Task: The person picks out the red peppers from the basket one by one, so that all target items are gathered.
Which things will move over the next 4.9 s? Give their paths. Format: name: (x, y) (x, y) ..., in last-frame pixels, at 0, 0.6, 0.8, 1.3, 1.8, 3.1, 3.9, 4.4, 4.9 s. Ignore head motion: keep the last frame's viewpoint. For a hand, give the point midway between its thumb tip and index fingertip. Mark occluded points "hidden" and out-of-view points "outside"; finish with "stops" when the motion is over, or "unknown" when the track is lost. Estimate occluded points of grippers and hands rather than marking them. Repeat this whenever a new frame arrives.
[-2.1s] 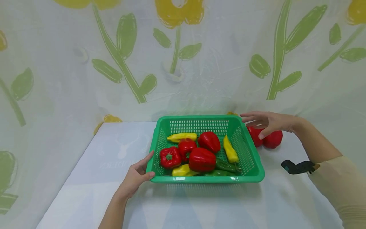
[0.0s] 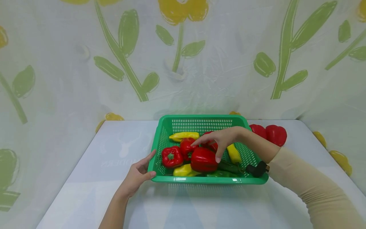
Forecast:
red bell pepper: (204, 160) (204, 160) (205, 160) (205, 160) (206, 152) (224, 134) (246, 128) (260, 128) (274, 126)
right hand: (203, 154) (201, 160) (202, 160) (203, 158) (205, 150) (226, 132) (250, 126) (264, 125) (278, 124)

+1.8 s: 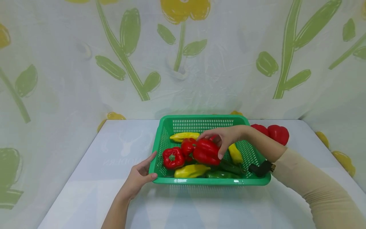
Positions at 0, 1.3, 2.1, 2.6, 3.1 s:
red bell pepper: (207, 152) (226, 134) (248, 128) (262, 128) (276, 126)
right hand: (206, 150) (228, 132) (252, 125) (266, 125) (281, 124)

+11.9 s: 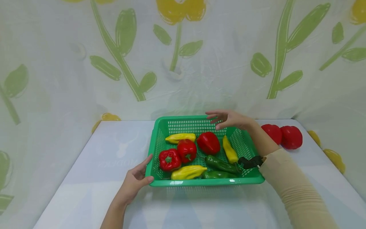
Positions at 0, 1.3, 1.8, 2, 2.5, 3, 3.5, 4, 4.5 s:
red bell pepper: (209, 143) (208, 143) (209, 144) (209, 144) (210, 142) (215, 136) (225, 131) (241, 129) (261, 131)

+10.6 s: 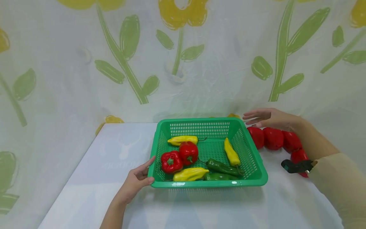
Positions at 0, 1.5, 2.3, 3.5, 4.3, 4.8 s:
red bell pepper: (188, 153) (188, 153) (188, 153) (190, 156) (193, 146) (194, 142)
right hand: (250, 122) (205, 128) (186, 138) (186, 153) (188, 142) (189, 137)

